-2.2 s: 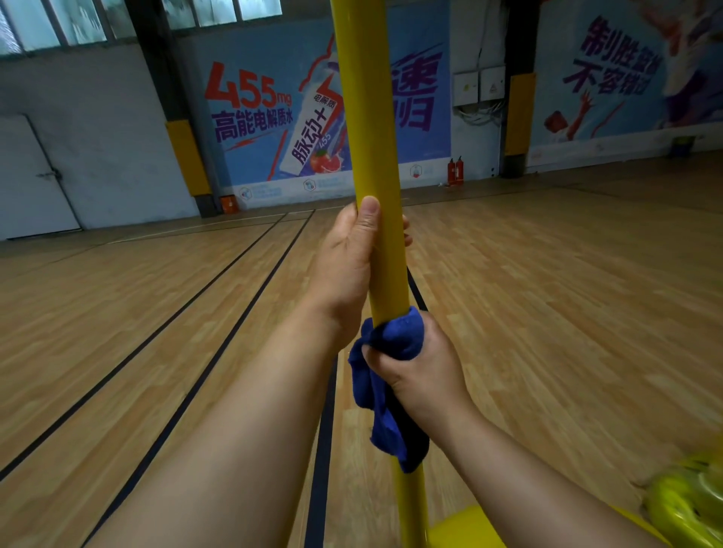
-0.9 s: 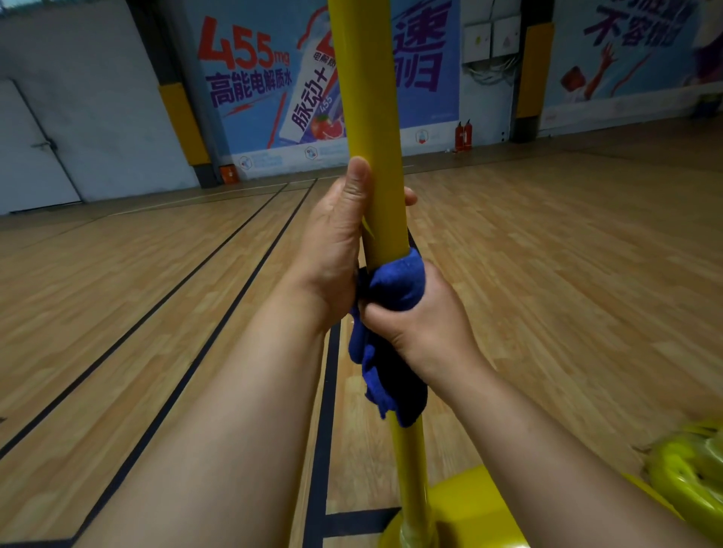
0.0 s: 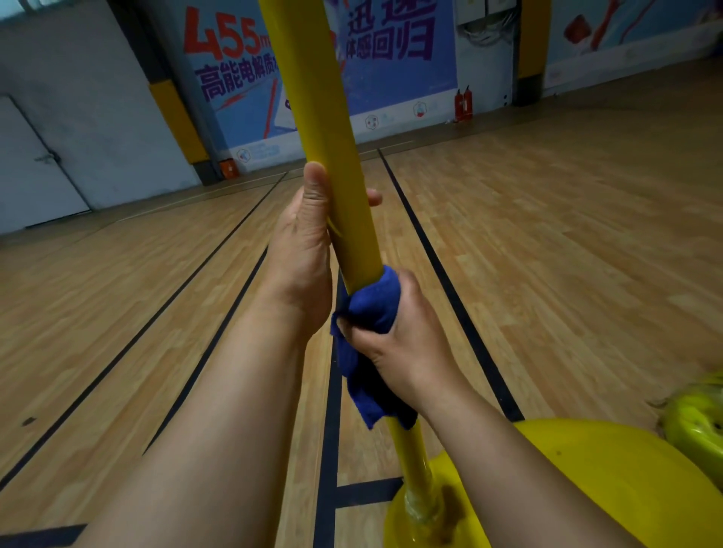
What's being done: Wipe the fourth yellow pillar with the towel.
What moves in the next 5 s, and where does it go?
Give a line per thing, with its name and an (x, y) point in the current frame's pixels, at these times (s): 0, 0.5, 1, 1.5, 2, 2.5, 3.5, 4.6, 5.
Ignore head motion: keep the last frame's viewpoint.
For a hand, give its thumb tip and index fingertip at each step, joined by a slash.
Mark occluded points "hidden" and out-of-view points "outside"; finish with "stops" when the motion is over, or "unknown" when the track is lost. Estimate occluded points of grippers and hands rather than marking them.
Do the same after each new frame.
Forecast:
blue towel: (368, 350) (370, 359) (374, 358) (367, 341) (389, 390) (381, 362) (386, 376) (390, 400) (399, 433)
left hand: (308, 166)/(360, 181) (310, 167)/(357, 183) (323, 183)/(362, 191) (322, 190)/(359, 198) (348, 218)/(365, 218) (368, 273)/(377, 264) (368, 287)/(381, 282) (372, 305)/(365, 273) (379, 314)/(371, 284)
right hand: (335, 328)/(369, 272) (338, 329)/(369, 289) (339, 334)/(368, 289) (336, 310)/(366, 258) (363, 371)/(372, 332) (348, 336)/(369, 291) (347, 353)/(369, 305) (364, 381)/(377, 343) (375, 418)/(384, 385)

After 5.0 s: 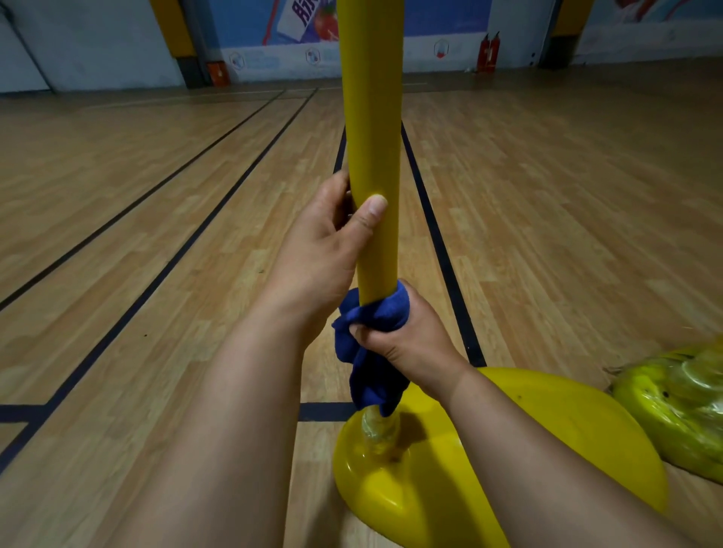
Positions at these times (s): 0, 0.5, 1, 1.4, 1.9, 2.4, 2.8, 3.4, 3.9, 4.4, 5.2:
blue towel: (373, 348) (373, 328) (373, 359) (374, 337) (375, 373) (376, 349) (376, 379) (380, 388) (381, 391) (380, 408) (379, 412)
left hand: (381, 201)/(375, 169) (390, 223)/(385, 185) (389, 232)/(379, 183) (392, 249)/(381, 205) (397, 259)/(382, 212) (401, 283)/(384, 242) (408, 298)/(383, 252) (407, 301)/(377, 260) (411, 309)/(377, 277) (409, 324)/(379, 304) (409, 343)/(376, 325)
right hand: (350, 329)/(365, 298) (349, 305)/(370, 270) (351, 338)/(365, 309) (350, 312)/(366, 276) (353, 355)/(369, 323) (356, 326)/(372, 293) (358, 363)/(370, 326) (359, 374)/(375, 334) (356, 367)/(376, 333) (356, 387)/(378, 353) (357, 390)/(379, 356)

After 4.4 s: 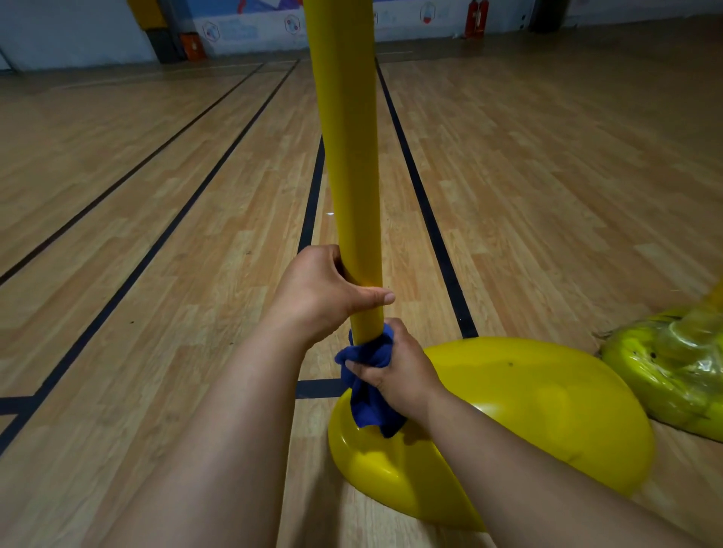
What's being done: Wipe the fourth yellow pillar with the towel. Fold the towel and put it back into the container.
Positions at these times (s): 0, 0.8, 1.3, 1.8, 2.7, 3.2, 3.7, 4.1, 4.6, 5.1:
blue towel: (369, 382) (369, 386) (369, 365) (371, 392) (375, 396) (374, 379) (385, 384) (428, 342) (475, 336) (560, 380)
left hand: (395, 295)/(363, 276) (395, 314)/(362, 298) (392, 323)/(363, 308) (391, 332)/(361, 318) (386, 339)/(357, 320) (385, 337)/(357, 320) (381, 336)/(359, 317) (376, 362)/(380, 354) (467, 326)/(448, 287) (524, 348)/(532, 345)
right hand: (344, 362)/(366, 327) (345, 365)/(367, 330) (349, 359)/(376, 315) (352, 384)/(371, 343) (351, 382)/(370, 349) (353, 371)/(374, 334) (360, 364)/(375, 333) (419, 308)/(434, 287) (491, 310)/(479, 302) (567, 343)/(560, 344)

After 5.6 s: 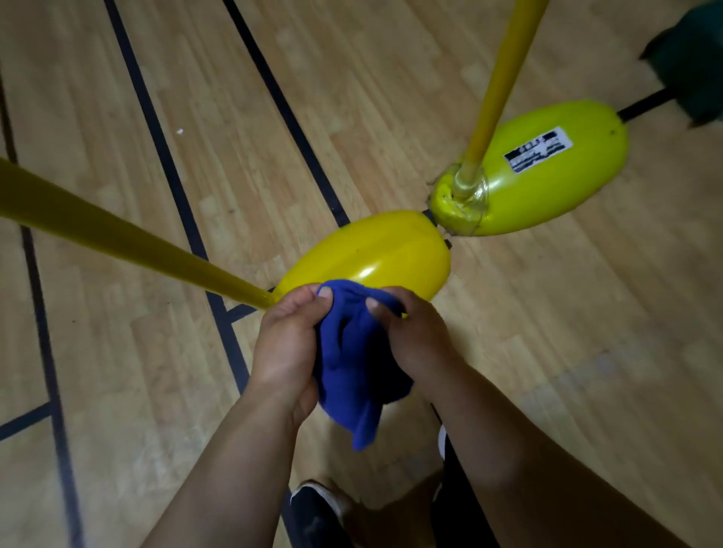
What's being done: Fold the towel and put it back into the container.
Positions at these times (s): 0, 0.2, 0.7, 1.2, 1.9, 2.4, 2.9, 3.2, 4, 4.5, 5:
blue towel: (356, 356) (371, 345) hidden hidden hidden hidden hidden hidden hidden hidden hidden
left hand: (330, 294)/(343, 298) (344, 264)/(354, 269) unknown
right hand: (368, 295)/(370, 293) (407, 304)/(397, 252) unknown

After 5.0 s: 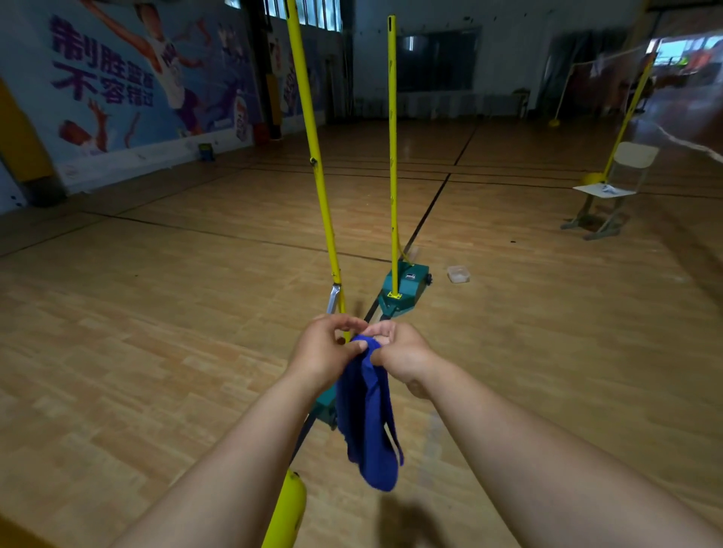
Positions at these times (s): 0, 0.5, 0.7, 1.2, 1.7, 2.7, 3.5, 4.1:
blue towel: (368, 412) (409, 422) (418, 407) (399, 359) (388, 282) (419, 262) (457, 253) (474, 253)
left hand: (363, 344)/(368, 328) (405, 347)/(402, 346) (411, 346)/(414, 341) (401, 295)/(394, 306) (363, 284)/(374, 281) (372, 254)/(379, 245) (427, 222)/(422, 214) (455, 227)/(464, 219)
right hand: (376, 363)/(360, 343) (417, 357)/(399, 332) (416, 354)/(413, 326) (394, 308)/(401, 300) (393, 232)/(393, 237) (467, 222)/(465, 233) (490, 217)/(499, 223) (462, 219)/(462, 221)

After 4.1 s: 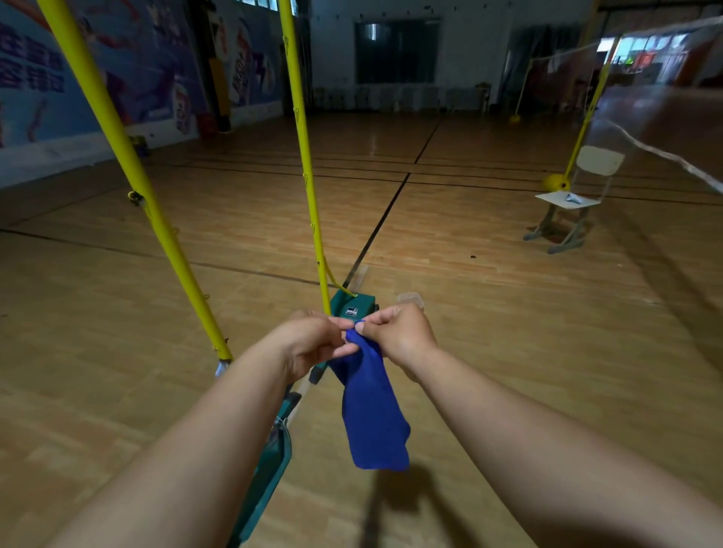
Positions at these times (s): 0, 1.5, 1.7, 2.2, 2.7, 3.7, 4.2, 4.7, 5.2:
blue towel: (373, 401) (366, 280) (371, 275) (382, 231) (412, 217) (406, 204) (394, 189) (402, 185) (411, 185)
left hand: (338, 348)/(355, 332) (346, 259)/(335, 258) (359, 250)/(348, 247) (367, 217)/(363, 212) (395, 199)/(398, 195) (391, 200)/(396, 188) (385, 178)/(383, 183) (393, 179)/(394, 181) (400, 179)/(395, 175)
right hand: (355, 325)/(357, 328) (385, 236)/(380, 238) (399, 235)/(395, 242) (402, 201)/(399, 209) (429, 176)/(414, 192) (415, 200)/(417, 196) (405, 183)/(408, 179) (413, 167)/(415, 176) (419, 177)/(424, 175)

